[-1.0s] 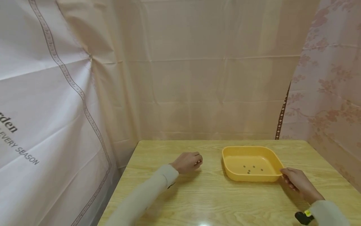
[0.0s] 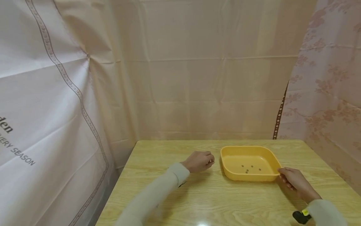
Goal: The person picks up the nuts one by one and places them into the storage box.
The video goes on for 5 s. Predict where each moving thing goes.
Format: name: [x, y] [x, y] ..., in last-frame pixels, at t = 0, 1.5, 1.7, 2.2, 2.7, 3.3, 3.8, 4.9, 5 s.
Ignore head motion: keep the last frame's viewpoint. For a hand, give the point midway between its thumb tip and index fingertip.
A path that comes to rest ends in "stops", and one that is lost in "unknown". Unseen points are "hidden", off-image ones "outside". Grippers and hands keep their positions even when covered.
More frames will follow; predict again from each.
small metal nut: [211, 162] [226, 163] [225, 164] [254, 166] stops
left hand: [214, 163] [227, 166] [227, 166] [224, 166] [208, 165] [185, 165] [172, 165] [170, 169] [170, 169]

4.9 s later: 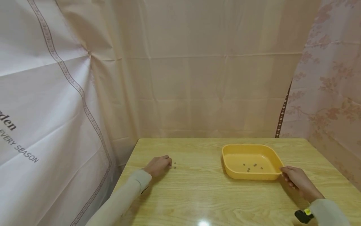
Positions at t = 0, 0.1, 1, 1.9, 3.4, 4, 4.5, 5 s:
small metal nut: [170, 166] [170, 166] [170, 165] [170, 165] [179, 160] [185, 158] [189, 157] [192, 158]
left hand: [172, 167] [172, 167] [169, 164] [172, 165] [181, 161] [187, 159] [191, 159] [195, 159]

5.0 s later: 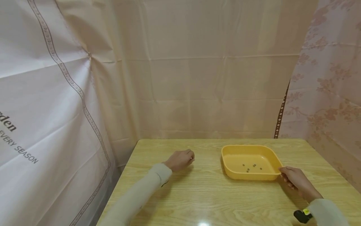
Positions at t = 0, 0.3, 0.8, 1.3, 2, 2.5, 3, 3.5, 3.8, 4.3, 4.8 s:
small metal nut: [192, 158] [195, 158] [202, 157] [208, 157] [219, 158] [225, 160] [226, 162] [248, 167] stops
left hand: [194, 160] [197, 159] [203, 159] [210, 159] [220, 159] [226, 162] [228, 164] [227, 165] [223, 164] [203, 161] [186, 162]

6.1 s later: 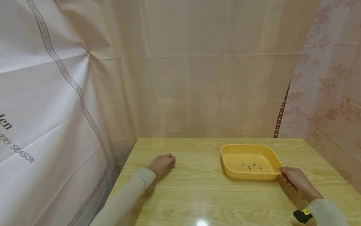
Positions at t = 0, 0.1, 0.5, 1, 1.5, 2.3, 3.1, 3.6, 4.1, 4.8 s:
small metal nut: [174, 163] [174, 163] hidden hidden hidden hidden [178, 160] [183, 159] [188, 157] [197, 157]
left hand: [175, 165] [175, 165] [174, 164] [173, 164] [174, 164] [174, 162] [179, 160] [184, 159] [189, 158] [199, 157]

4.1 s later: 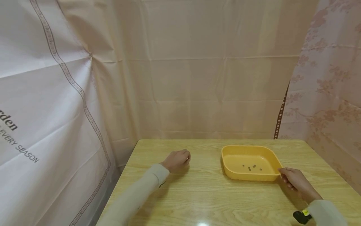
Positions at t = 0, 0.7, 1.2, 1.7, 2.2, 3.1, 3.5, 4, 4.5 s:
small metal nut: [188, 158] [198, 158] [204, 158] [212, 159] [219, 159] [227, 163] [227, 163] [255, 169] [255, 169]
left hand: [190, 159] [199, 158] [206, 158] [213, 159] [221, 159] [227, 164] [228, 165] [224, 164] [212, 163]

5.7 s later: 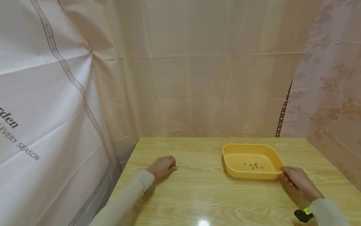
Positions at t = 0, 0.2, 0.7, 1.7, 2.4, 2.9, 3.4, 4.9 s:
small metal nut: [176, 167] [176, 167] [176, 166] hidden hidden [179, 163] [183, 161] [197, 157]
left hand: [176, 168] [175, 168] [177, 167] [175, 165] [176, 164] [179, 162] [183, 160] [198, 157]

